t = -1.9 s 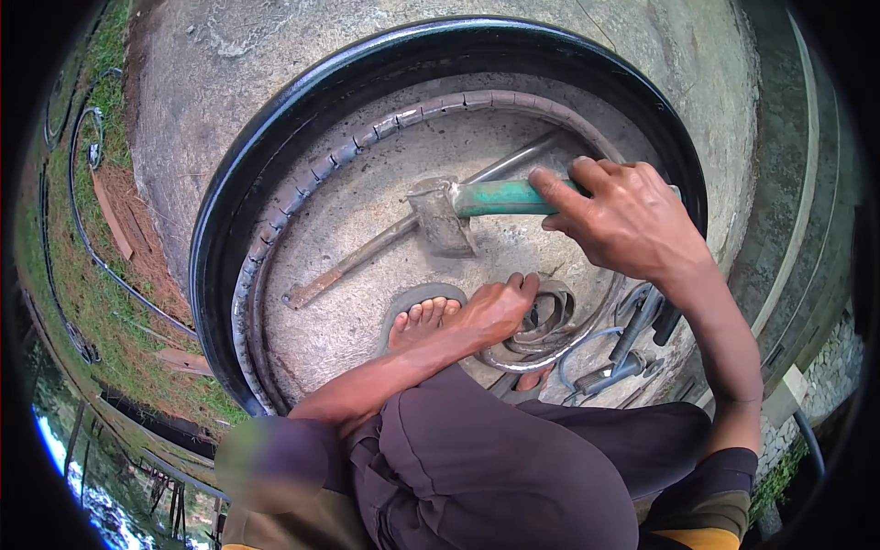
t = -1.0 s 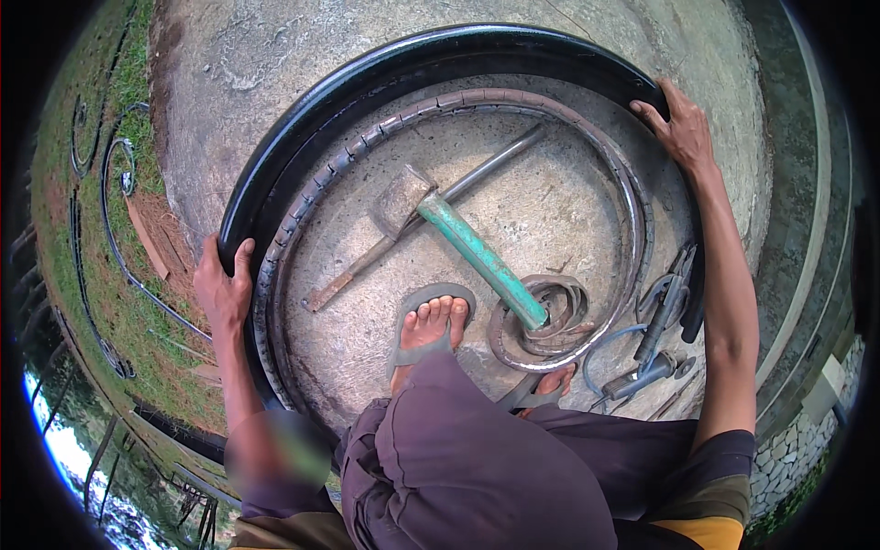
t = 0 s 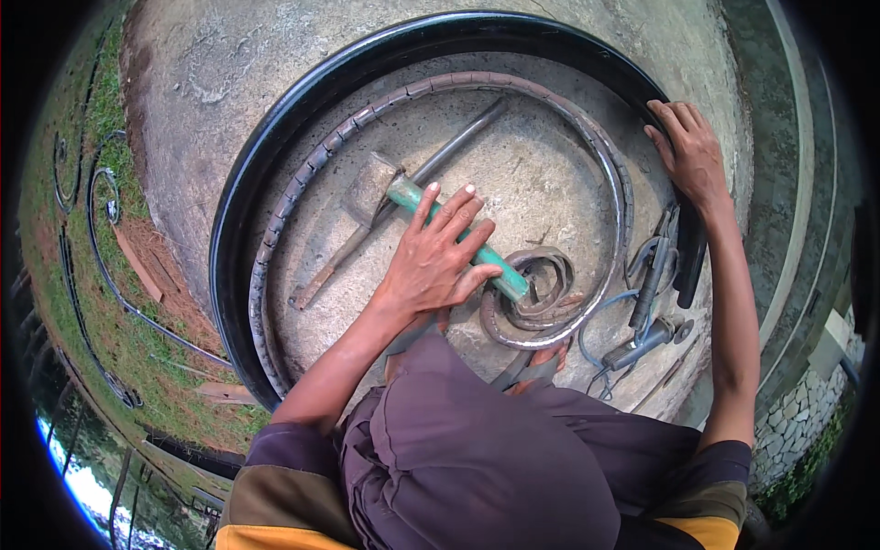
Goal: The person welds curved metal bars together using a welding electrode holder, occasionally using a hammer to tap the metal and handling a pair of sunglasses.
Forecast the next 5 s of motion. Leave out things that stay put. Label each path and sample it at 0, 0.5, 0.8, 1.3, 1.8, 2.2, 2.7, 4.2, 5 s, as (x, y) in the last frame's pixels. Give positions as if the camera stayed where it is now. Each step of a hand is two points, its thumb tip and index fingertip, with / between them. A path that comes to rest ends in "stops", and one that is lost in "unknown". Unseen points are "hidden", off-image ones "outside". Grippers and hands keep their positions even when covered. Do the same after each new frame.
welding electrode holder: (655, 268) (655, 268) (655, 258) (725, 231) (547, 143) (491, 140) (511, 89) (511, 159) (488, 135)
large black curved metal bar: (419, 34) (374, 55) stops
notched spiral metal bar: (419, 88) (419, 88) (499, 72) (424, 91) (410, 93) (386, 102) (553, 110) (412, 98) (385, 110)
left hand: (496, 274)/(487, 224) (521, 284)/(506, 242) (513, 264)/(487, 242) (521, 269)/(498, 260) (525, 270)/(506, 259) (513, 272)/(497, 262) (509, 265)/(495, 248) (538, 261)/(522, 265) (540, 260)/(522, 267)
right hand: (652, 132)/(653, 107) (678, 307)/(690, 297) (631, 279)/(640, 275) (699, 297)/(716, 272) (629, 165)/(616, 132) (558, 165)/(555, 124) (539, 152)/(544, 118) (555, 179)/(574, 154) (536, 156)/(546, 118)

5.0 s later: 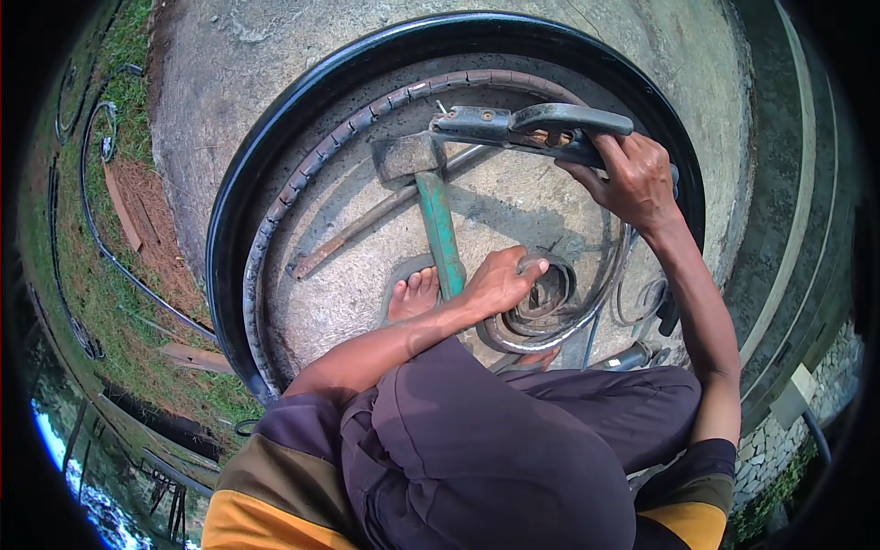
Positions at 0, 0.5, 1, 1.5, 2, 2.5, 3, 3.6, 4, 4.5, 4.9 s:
welding electrode holder: (536, 133) (527, 129) (525, 131) (527, 133) (528, 127) (520, 127) (521, 126) (542, 164) (541, 150) (670, 108) (514, 146)
right hand: (569, 165)/(588, 132) (562, 160)/(581, 128) (558, 163)/(580, 141) (561, 164)/(582, 141) (560, 157)/(577, 130) (556, 159)/(576, 141) (553, 158)/(576, 140) (574, 189)/(591, 167) (576, 182)/(597, 155) (659, 151)/(689, 129) (554, 177)/(572, 149)

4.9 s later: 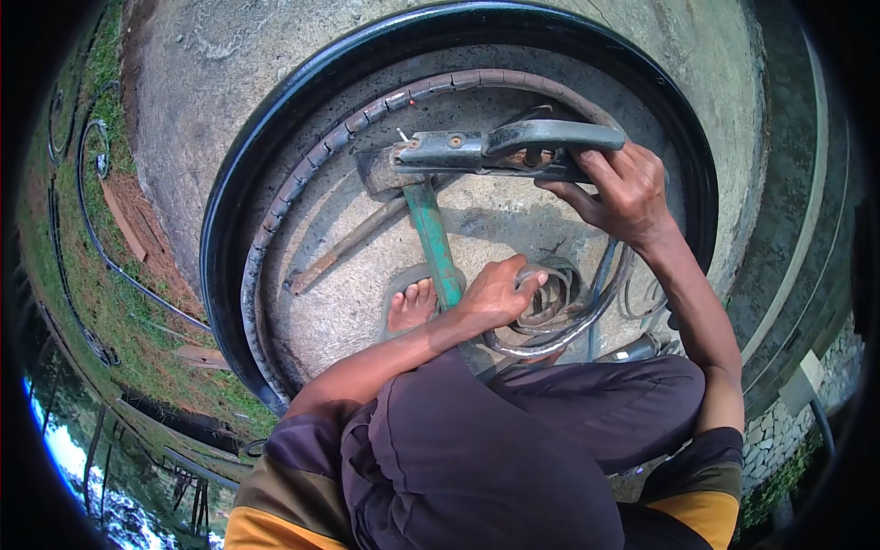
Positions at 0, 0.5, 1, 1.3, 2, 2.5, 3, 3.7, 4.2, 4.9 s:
welding electrode holder: (509, 151) (488, 137) (489, 134) (491, 134) (494, 145) (492, 130) (492, 130) (490, 129) (495, 137) (682, 176)
notched spiral metal bar: (433, 84) (424, 91) (425, 88) (425, 98) (425, 100) (424, 101) (424, 100) (426, 99) (423, 102) (447, 70)
right hand: (554, 184)/(573, 153) (541, 174)/(558, 143) (537, 171)/(556, 142) (537, 174)/(557, 147) (538, 178)/(560, 152) (538, 173)/(559, 149) (537, 172)/(557, 148) (535, 168)/(556, 146) (541, 174)/(562, 150) (680, 217)/(712, 199)

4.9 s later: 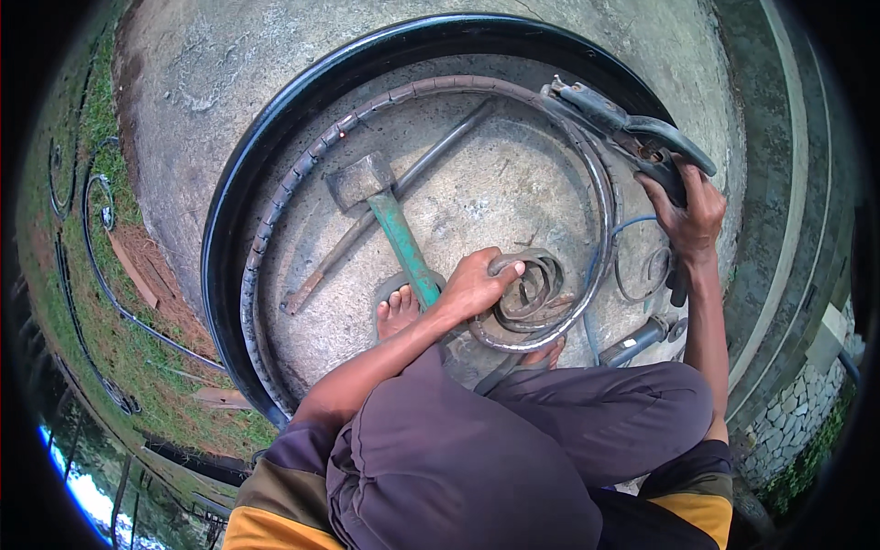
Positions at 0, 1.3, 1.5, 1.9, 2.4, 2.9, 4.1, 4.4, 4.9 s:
welding electrode holder: (626, 135) (651, 254) (650, 262) stops
notched spiral metal bar: (401, 92) (479, 66) (466, 67) (449, 83) (391, 99) (271, 180) (352, 108) (482, 93) (366, 109)
left hand: (520, 266)/(502, 271) (500, 243)/(475, 242) (514, 252)/(495, 228) (445, 344)/(433, 324) (409, 365)/(409, 354) (416, 356)/(414, 346) (464, 353)/(456, 327) (465, 348)/(462, 324) (469, 334)/(474, 315)
right hand: (644, 181)/(671, 155) (629, 264)/(644, 266) (631, 273)/(647, 273) (605, 230)/(621, 222) (590, 239)/(601, 234) (600, 228)/(614, 219) (590, 247)/(605, 239) (656, 251)/(677, 252) (629, 268)/(673, 257)

